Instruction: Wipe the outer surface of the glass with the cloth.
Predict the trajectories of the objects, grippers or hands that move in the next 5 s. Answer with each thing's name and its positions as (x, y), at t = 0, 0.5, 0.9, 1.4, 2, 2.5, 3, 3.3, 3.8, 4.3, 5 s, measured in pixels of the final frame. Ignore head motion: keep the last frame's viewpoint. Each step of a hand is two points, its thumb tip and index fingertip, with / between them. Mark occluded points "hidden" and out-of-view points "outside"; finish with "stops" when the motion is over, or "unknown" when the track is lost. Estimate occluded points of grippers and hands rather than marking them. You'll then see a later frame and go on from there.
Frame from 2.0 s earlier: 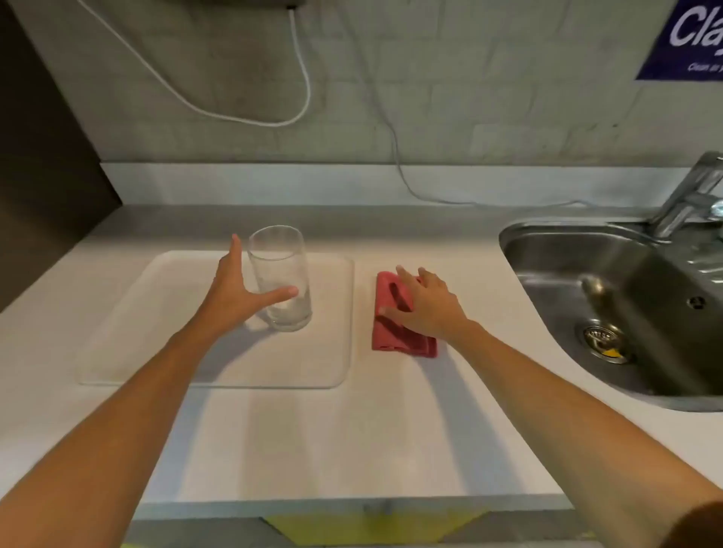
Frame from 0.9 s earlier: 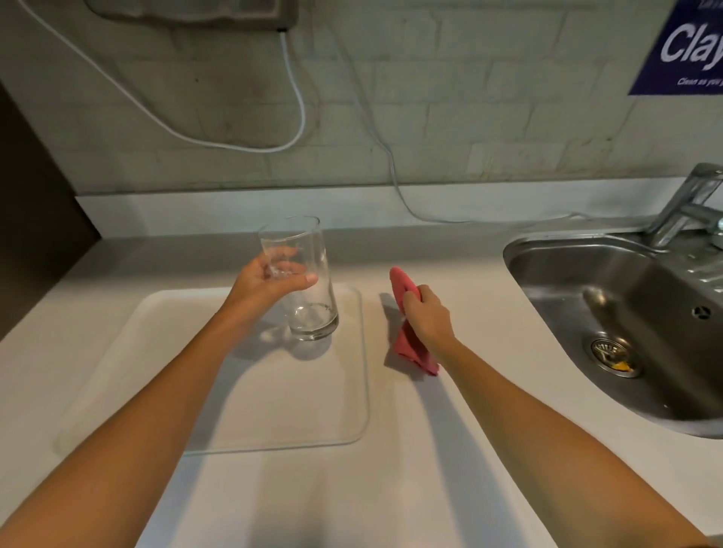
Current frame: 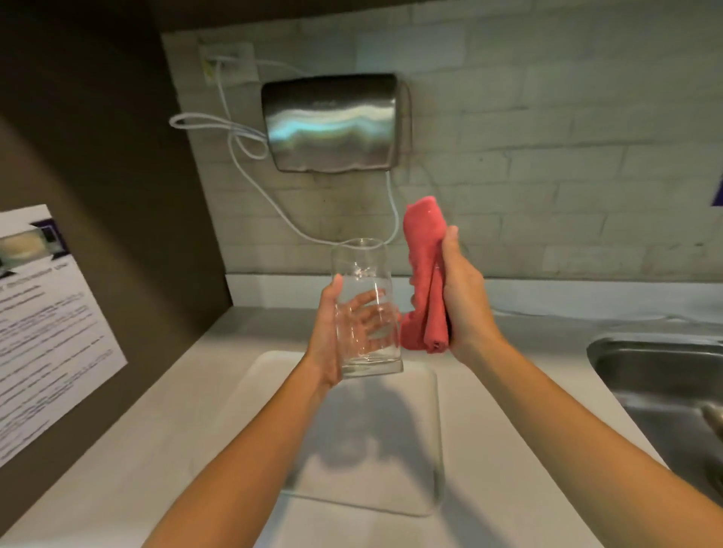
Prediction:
clear drinking glass: (366, 308) (358, 313) (363, 317) (357, 312) (352, 312) (359, 314) (366, 315) (362, 309) (353, 303) (371, 299) (373, 307)
pink cloth: (427, 275) (365, 292) (364, 280) (354, 301) (348, 326) (355, 283) (362, 256) (351, 320) (376, 304) (388, 282) (374, 256)
left hand: (349, 278)/(387, 296) (336, 274)/(377, 293) (340, 275)/(382, 295) (345, 274)/(377, 292) (345, 282)/(370, 307) (345, 275)/(377, 296) (345, 263)/(390, 293) (341, 290)/(366, 293) (318, 265)/(385, 275) (340, 253)/(392, 275) (363, 265)/(395, 280)
right hand: (448, 226)/(417, 257) (344, 312)/(340, 281) (352, 304)/(346, 280) (349, 327)/(339, 299) (347, 345)/(336, 324) (348, 304)/(341, 288) (358, 278)/(350, 255) (345, 338)/(336, 322) (368, 322)/(357, 291) (380, 301)/(368, 267) (370, 270)/(362, 240)

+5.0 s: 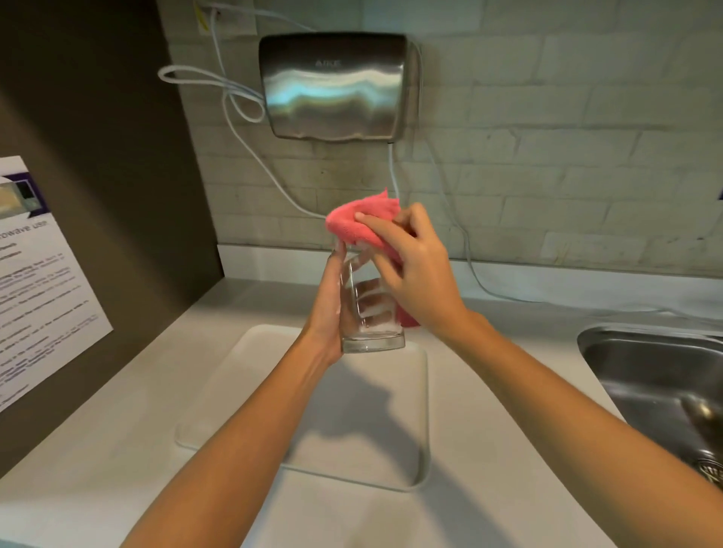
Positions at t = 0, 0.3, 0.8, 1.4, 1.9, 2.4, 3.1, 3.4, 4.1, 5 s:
clear drinking glass: (368, 282) (368, 289) (367, 281) (356, 276) (361, 283) (363, 281) (386, 284) (384, 282) (385, 277) (380, 287)
pink cloth: (373, 228) (377, 251) (379, 230) (361, 280) (368, 250) (387, 241) (412, 254) (400, 252) (393, 226) (383, 226)
left hand: (361, 238)/(393, 257) (355, 242)/(390, 262) (355, 236)/(390, 255) (325, 233)/(381, 251) (341, 235)/(387, 255) (331, 234)/(389, 260) (363, 232)/(398, 272) (363, 241)/(382, 267) (371, 241)/(407, 255) (366, 249)/(396, 261)
right hand: (368, 244)/(361, 212) (376, 269)/(366, 237) (372, 243)/(370, 207) (355, 304)/(341, 269) (365, 274)/(353, 239) (381, 255)/(374, 216) (403, 264)/(404, 223) (406, 247)/(396, 219) (382, 241)/(385, 210) (372, 250)/(371, 223)

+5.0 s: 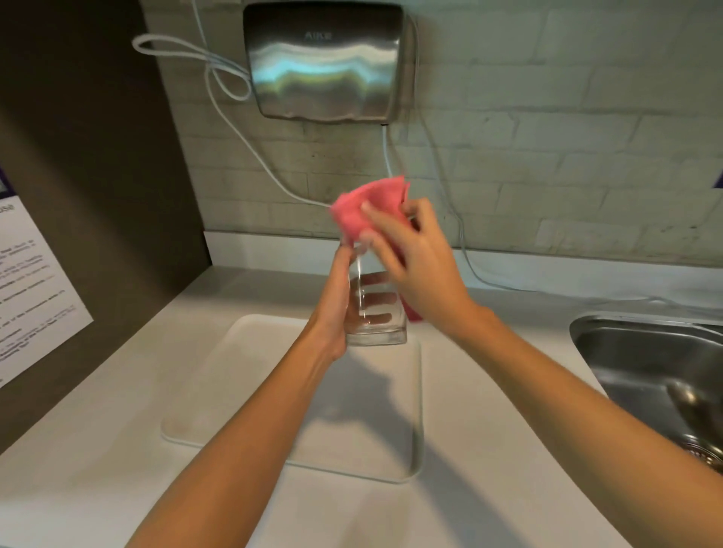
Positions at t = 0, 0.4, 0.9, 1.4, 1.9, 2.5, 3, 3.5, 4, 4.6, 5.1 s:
clear drinking glass: (374, 276) (369, 271) (359, 262) (358, 252) (366, 251) (387, 268) (365, 259) (358, 255) (372, 267) (370, 250) (359, 250)
pink cloth: (377, 211) (393, 215) (365, 235) (397, 245) (389, 261) (410, 252) (372, 250) (368, 269) (379, 234) (378, 220) (362, 260)
left hand: (359, 236)/(390, 249) (346, 229)/(384, 249) (331, 225)/(387, 238) (325, 216)/(384, 231) (348, 212)/(383, 242) (363, 233)/(404, 260) (351, 226)/(391, 249) (347, 222)/(386, 249) (358, 233)/(397, 255) (347, 215)/(391, 238) (346, 216)/(388, 242)
right hand: (366, 237)/(365, 209) (382, 227)/(386, 195) (359, 260)/(358, 227) (383, 256)/(387, 218) (385, 280)/(384, 239) (405, 269)/(410, 230) (368, 276)/(365, 242) (366, 294)/(357, 264) (375, 258)/(370, 227) (372, 245)/(371, 212) (362, 287)/(357, 253)

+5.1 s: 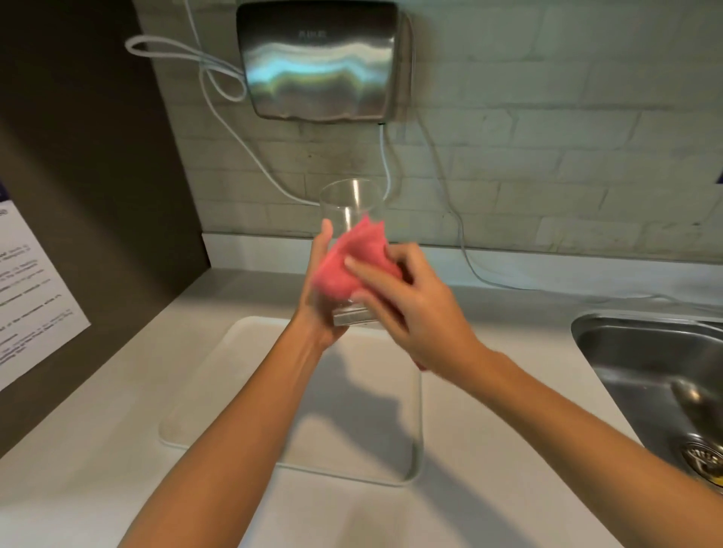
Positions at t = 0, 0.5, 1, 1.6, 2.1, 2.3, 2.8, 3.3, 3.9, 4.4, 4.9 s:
clear drinking glass: (355, 252) (357, 229) (347, 258) (372, 264) (378, 274) (364, 271) (381, 279) (365, 265) (366, 277) (368, 270) (393, 269)
pink cloth: (357, 262) (364, 261) (397, 290) (400, 273) (377, 224) (396, 259) (375, 215) (367, 248) (374, 249) (402, 234) (431, 270)
left hand: (341, 218)/(385, 243) (339, 198)/(403, 229) (316, 229)/(380, 247) (349, 225)/(379, 251) (358, 231)/(396, 243) (333, 233)/(383, 254) (366, 236)/(404, 253) (336, 227)/(392, 240) (338, 235)/(397, 256) (337, 229)/(396, 250) (359, 230)/(376, 242)
right hand: (357, 289)/(352, 255) (367, 288)/(358, 257) (389, 298)/(382, 264) (401, 292)/(397, 261) (374, 249)/(372, 220) (397, 274)/(392, 250) (372, 234)/(368, 212) (371, 275)/(367, 248) (372, 271)/(369, 246) (394, 227)/(389, 207) (425, 241)/(424, 224)

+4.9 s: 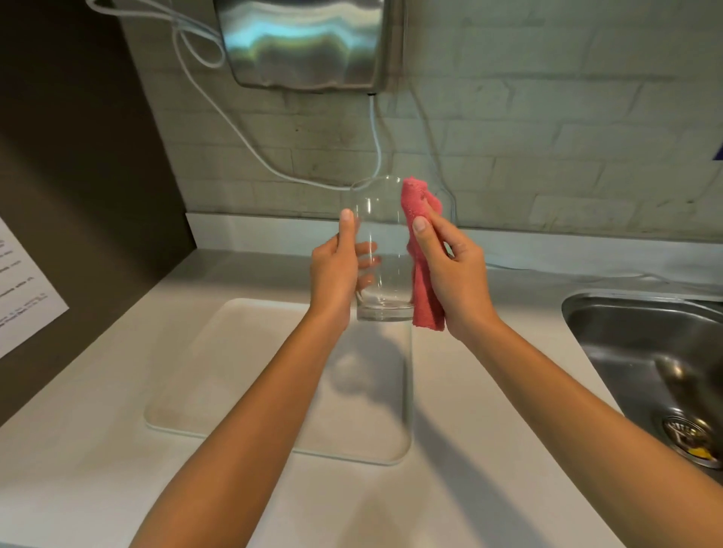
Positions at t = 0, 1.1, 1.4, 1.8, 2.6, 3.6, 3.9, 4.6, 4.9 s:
clear drinking glass: (382, 249) (343, 247) (359, 259) (357, 255) (331, 245) (345, 259) (341, 269) (335, 271) (325, 264)
pink cloth: (421, 249) (361, 272) (366, 199) (372, 198) (354, 264) (391, 213) (356, 242) (372, 247) (354, 277)
left hand: (346, 207)/(364, 220) (316, 205)/(357, 222) (326, 207)/(366, 228) (321, 207)/(369, 230) (302, 203)/(353, 228) (312, 221)/(368, 244) (326, 257)/(357, 243) (303, 252)/(349, 242) (298, 249)/(352, 243)
right hand: (415, 218)/(414, 201) (369, 296)/(360, 268) (366, 223)/(363, 197) (373, 208)/(371, 182) (361, 285)/(352, 258) (381, 202)/(379, 178) (354, 264)/(350, 237) (373, 271)/(367, 246) (361, 302)/(351, 277)

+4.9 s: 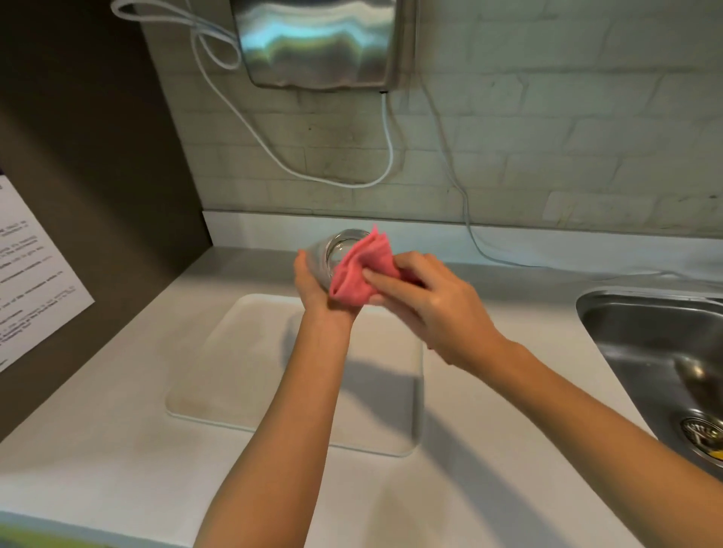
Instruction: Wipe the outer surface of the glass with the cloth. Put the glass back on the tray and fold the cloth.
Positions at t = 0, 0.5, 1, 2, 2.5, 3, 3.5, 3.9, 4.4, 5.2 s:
clear drinking glass: (338, 259) (345, 273) (341, 297) (349, 327) stops
pink cloth: (366, 270) (381, 259) (425, 307) (471, 351) (469, 352) (463, 365) (484, 387) (483, 389) (481, 381) (469, 381)
left hand: (312, 244)/(364, 238) (321, 249)/(362, 241) (327, 263)/(333, 288) (379, 328)/(334, 304) (382, 335)/(329, 307) (399, 321)/(371, 294) (481, 340)/(493, 334) (468, 328)/(480, 323) (469, 363)/(473, 342) (479, 397)/(457, 357)
right hand: (374, 295)/(364, 271) (381, 282)/(377, 256) (415, 280)/(411, 264) (473, 314)/(460, 323) (469, 315)/(458, 321) (464, 327)/(454, 323) (490, 363)/(530, 343) (495, 345)/(489, 345) (493, 336)/(491, 334) (476, 366)/(474, 350)

